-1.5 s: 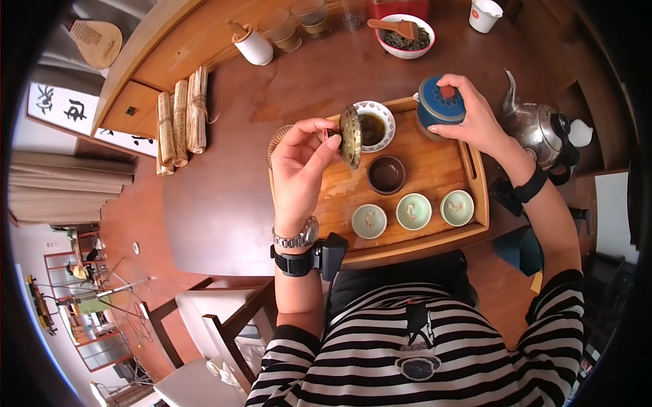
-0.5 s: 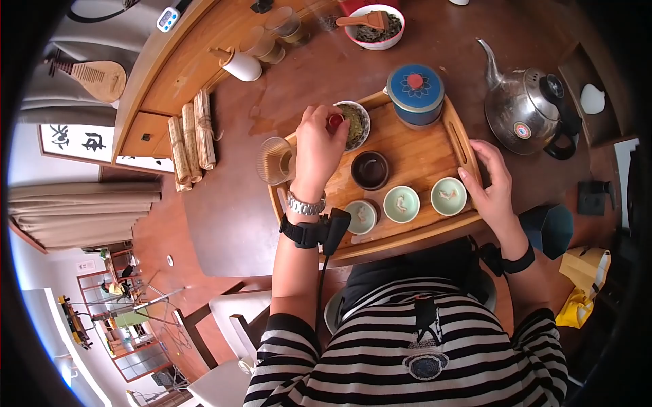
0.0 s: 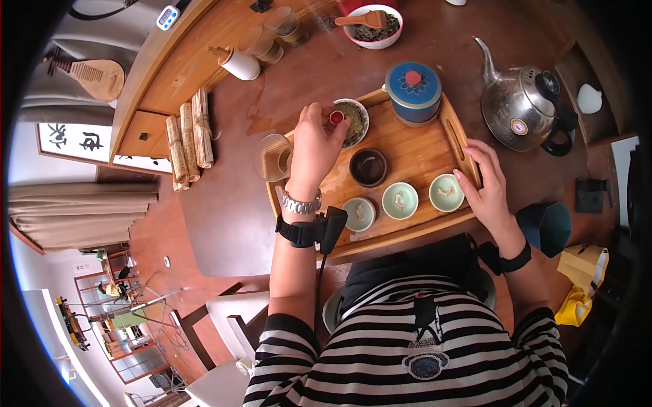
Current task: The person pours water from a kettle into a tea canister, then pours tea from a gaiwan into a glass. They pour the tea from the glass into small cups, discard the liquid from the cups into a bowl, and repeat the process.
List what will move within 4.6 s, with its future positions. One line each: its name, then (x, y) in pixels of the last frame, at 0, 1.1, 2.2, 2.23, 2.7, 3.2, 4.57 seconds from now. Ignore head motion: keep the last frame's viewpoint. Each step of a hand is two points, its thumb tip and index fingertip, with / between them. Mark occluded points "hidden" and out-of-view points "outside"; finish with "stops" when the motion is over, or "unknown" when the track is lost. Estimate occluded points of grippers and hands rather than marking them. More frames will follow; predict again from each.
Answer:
green-gold gaiwan lid with red knob: (347, 121) (330, 127) (333, 128) (333, 128) (341, 124) (339, 124) (274, 142)
white patterned gaiwan bowl: (352, 124) (352, 124) (352, 124) (352, 124) (353, 121) (351, 120) (293, 131)
left hand: (345, 123)/(332, 109) (287, 210)/(272, 207) (285, 213)/(273, 210) stops
right hand: (460, 171)/(467, 147) (333, 129)/(341, 117) (337, 124)/(341, 119) (337, 124)/(341, 119) (349, 148)/(342, 116) (348, 141)/(336, 118) (295, 150)/(259, 139)

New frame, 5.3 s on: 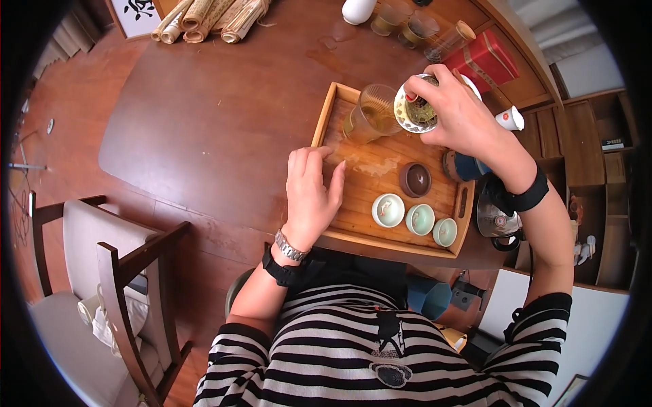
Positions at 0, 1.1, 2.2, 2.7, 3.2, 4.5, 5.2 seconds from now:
green-gold gaiwan lid with red knob: (422, 106) (406, 99) (399, 106) (400, 99) (435, 105) (432, 135) (435, 135)
white patterned gaiwan bowl: (416, 108) (405, 108) (400, 109) (401, 109) (429, 107) (429, 136) (434, 137)
right hand: (428, 126)/(413, 91) (425, 117)/(387, 91) (406, 99)/(380, 92) (414, 102)/(385, 92) (430, 126)/(439, 93) (421, 156)/(441, 130) (472, 225)/(483, 219)

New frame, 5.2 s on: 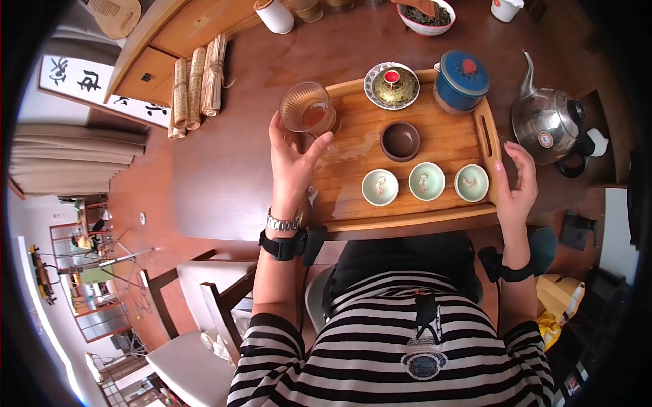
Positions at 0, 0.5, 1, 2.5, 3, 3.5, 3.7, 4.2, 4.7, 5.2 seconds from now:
ribbed glass pitcher: (309, 111) (309, 113) (320, 136) (349, 181) (350, 181) (352, 181) (349, 178) (355, 170) (387, 169) (399, 173)
left hand: (326, 135)/(285, 110) (333, 122)/(302, 99) (342, 156)/(313, 113) (346, 194)/(344, 154) (347, 196)/(347, 155) (351, 197)/(348, 155) (355, 196)/(341, 149) (370, 195)/(353, 141) (387, 186)/(388, 139) (391, 188)/(402, 142)

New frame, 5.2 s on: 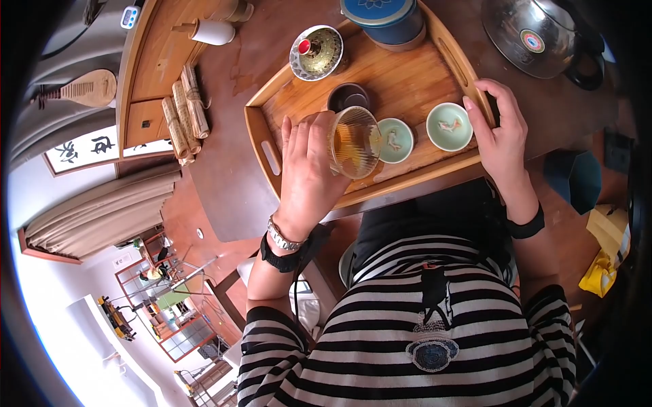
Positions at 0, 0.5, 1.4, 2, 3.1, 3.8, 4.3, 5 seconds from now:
ribbed glass pitcher: (354, 142) (358, 142) (340, 132) (407, 121) (423, 119) (426, 125) (361, 115) (255, 110)
left hand: (351, 161)/(332, 113) (352, 157)/(339, 114) (365, 166)/(324, 100) (399, 141)/(394, 80) (405, 142)/(432, 86) (407, 137)/(447, 100) (384, 137)/(338, 80) (272, 111)/(241, 100)

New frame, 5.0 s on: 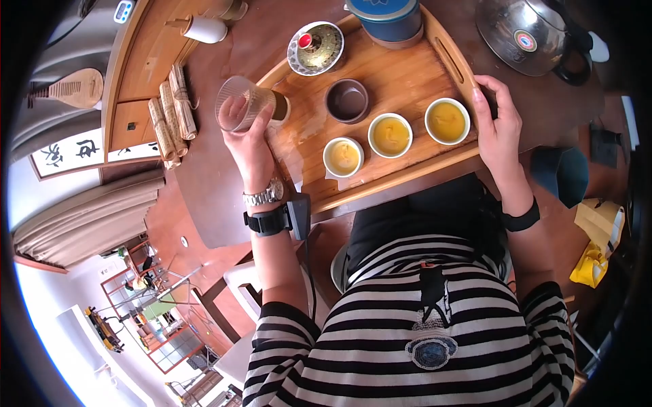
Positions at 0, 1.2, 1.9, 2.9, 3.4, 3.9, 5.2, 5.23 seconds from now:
left hand: (268, 107)/(235, 96) (272, 166)/(243, 159) (266, 172)/(244, 167) (282, 173)/(252, 171) (368, 169)/(317, 140) (362, 167)/(320, 139) (368, 170)/(322, 139) (368, 170)/(322, 139)
right hand: (473, 91)/(479, 79) (477, 87)/(478, 75) (475, 85)/(477, 75) (466, 99)/(477, 84) (387, 157)/(376, 106) (391, 159)/(374, 109) (441, 147)/(431, 89) (440, 147)/(431, 90)

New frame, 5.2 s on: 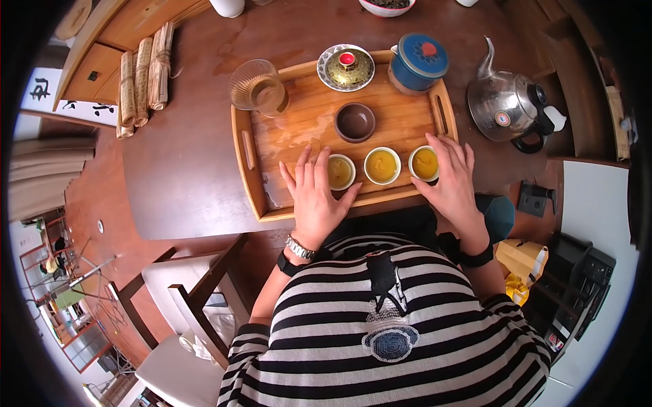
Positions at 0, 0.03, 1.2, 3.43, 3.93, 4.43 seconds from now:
blue lid with red knob: (424, 54) (424, 54) (424, 54) (417, 122) (402, 118) (400, 118)
right hand: (420, 178)/(431, 135) (420, 179)/(431, 135) (354, 141)/(355, 99) (417, 115)/(421, 112) (401, 117)/(407, 111) (399, 122)/(406, 114)

